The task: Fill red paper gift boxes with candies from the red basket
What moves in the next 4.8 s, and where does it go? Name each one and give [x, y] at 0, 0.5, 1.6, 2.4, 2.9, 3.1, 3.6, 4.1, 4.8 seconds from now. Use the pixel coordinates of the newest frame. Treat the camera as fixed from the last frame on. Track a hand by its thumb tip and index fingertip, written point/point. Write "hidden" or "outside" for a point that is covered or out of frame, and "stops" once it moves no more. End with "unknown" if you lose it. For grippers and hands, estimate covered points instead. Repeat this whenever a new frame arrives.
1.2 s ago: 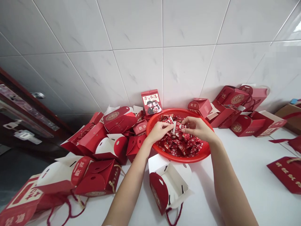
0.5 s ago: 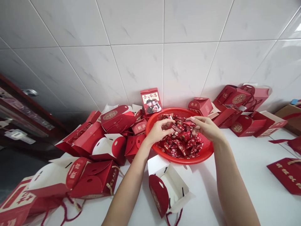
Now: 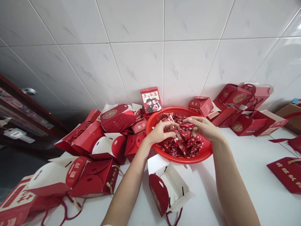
bunch of red-and-white wrapped candies: [183, 126] [183, 125] [182, 122] [181, 123] [184, 120] [182, 125] [179, 127] [172, 125] [171, 125]
left hand: [177, 134]/[179, 128] [179, 126]/[175, 131] [177, 123]/[173, 128] [175, 122]/[170, 109] [181, 125]/[179, 119] [179, 129]/[177, 124] [180, 127]/[177, 128] [174, 124]/[167, 128] [173, 124]/[166, 129]
right hand: [186, 119]/[184, 123] [184, 132]/[182, 120] [191, 126]/[193, 129] [186, 131]/[190, 128] [189, 128]/[189, 128] [188, 135]/[193, 133] [183, 133]/[190, 133] [186, 131]/[186, 129] [185, 142]/[179, 142]

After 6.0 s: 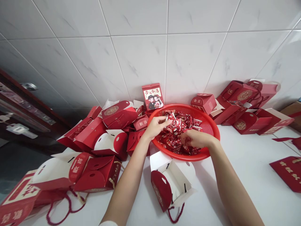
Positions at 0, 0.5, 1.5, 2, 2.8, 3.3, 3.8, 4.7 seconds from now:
left hand: [176, 121]/[170, 126] [177, 121]/[170, 126] [174, 119]/[172, 121] [172, 119]/[169, 110] [172, 121]/[169, 121] [171, 123]/[173, 122] [174, 124]/[173, 123] [173, 122]/[168, 115]
right hand: [189, 143]/[185, 147] [191, 143]/[180, 142] [176, 128]/[181, 132] [176, 128]/[179, 131] [175, 132]/[181, 128] [175, 132]/[184, 126] [175, 131]/[184, 122] [179, 126]/[187, 128]

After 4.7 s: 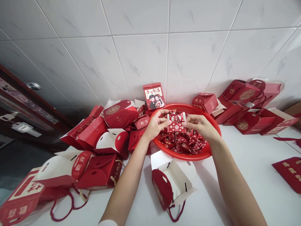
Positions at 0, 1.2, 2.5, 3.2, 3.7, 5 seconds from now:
bunch of red-and-white wrapped candies: [176, 122] [174, 120] [174, 120] [171, 116] [169, 114] [169, 118]
left hand: [174, 122]/[169, 115] [173, 117]/[164, 125] [173, 117]/[166, 125] [168, 114]/[165, 118] [165, 111]/[162, 115] [166, 113]/[163, 118]
right hand: [180, 125]/[188, 128] [189, 119]/[191, 123] [193, 139]/[192, 140] [183, 119]/[181, 123] [182, 115]/[183, 121] [179, 122]/[181, 119]

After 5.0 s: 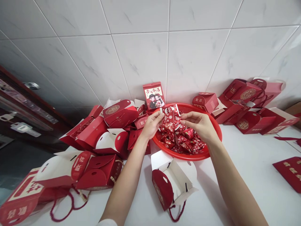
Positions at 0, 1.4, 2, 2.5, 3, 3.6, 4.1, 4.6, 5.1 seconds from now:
bunch of red-and-white wrapped candies: [170, 117] [171, 118] [171, 119] [171, 118] [158, 110] [161, 109] [161, 112] stops
left hand: [167, 113]/[164, 118] [169, 114]/[163, 121] [169, 114]/[164, 121] [168, 113]/[163, 121] [157, 107]/[155, 112] stops
right hand: [180, 122]/[182, 119] [204, 126]/[197, 120] [188, 142]/[178, 141] [192, 144]/[187, 148] [185, 119]/[179, 118] [179, 130]/[174, 131] [171, 115]/[171, 113] [167, 116]/[167, 113] [172, 108]/[173, 108]

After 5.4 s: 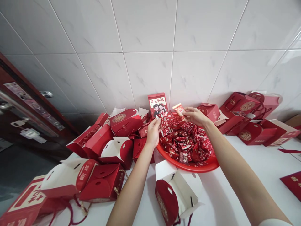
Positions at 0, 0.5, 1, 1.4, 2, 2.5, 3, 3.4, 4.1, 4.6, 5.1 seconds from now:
orange-red wrapped candy: [179, 110] [184, 129] [186, 127] [188, 128] [186, 129] [185, 130] [183, 123] [180, 123] [182, 122] [183, 120] [185, 122]
right hand: [179, 115]/[181, 114] [187, 127]/[187, 127] [190, 126]/[188, 125] [190, 126]/[189, 126] [172, 127]/[174, 127] [184, 133]/[189, 128] [180, 127]/[186, 126] [179, 126]/[180, 124] [180, 123]/[179, 119] [181, 122]/[182, 118] [187, 118]/[186, 119]

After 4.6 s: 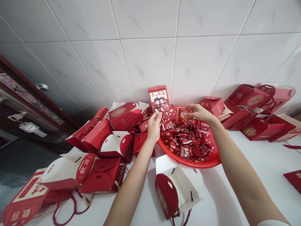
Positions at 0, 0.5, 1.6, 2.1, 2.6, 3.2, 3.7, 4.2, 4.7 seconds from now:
bunch of red-and-white wrapped candies: [168, 116] [167, 115] [168, 116] [167, 115] [168, 115] [169, 114] [168, 113] [173, 115] [171, 109]
orange-red wrapped candy: [185, 114] [187, 116] hidden [195, 129] [195, 129] [195, 129] [195, 129] [195, 129] hidden
small red candy with gold ends: hidden hidden hidden [176, 120] [176, 119] [178, 119] [184, 123] stops
left hand: [164, 111]/[162, 117] [163, 110]/[161, 118] [163, 111]/[162, 118] [163, 111]/[161, 117] [163, 110]/[161, 117] [165, 112]/[164, 116] [166, 112]/[163, 117] [171, 113]/[166, 120] [171, 110]/[165, 122]
right hand: [183, 116]/[183, 112] [189, 112]/[187, 113] [174, 121]/[175, 118] [172, 117]/[175, 118] [175, 115]/[175, 116] [178, 120]/[175, 114] [187, 123]/[184, 118] [190, 123]/[190, 121] [191, 129]/[190, 127]

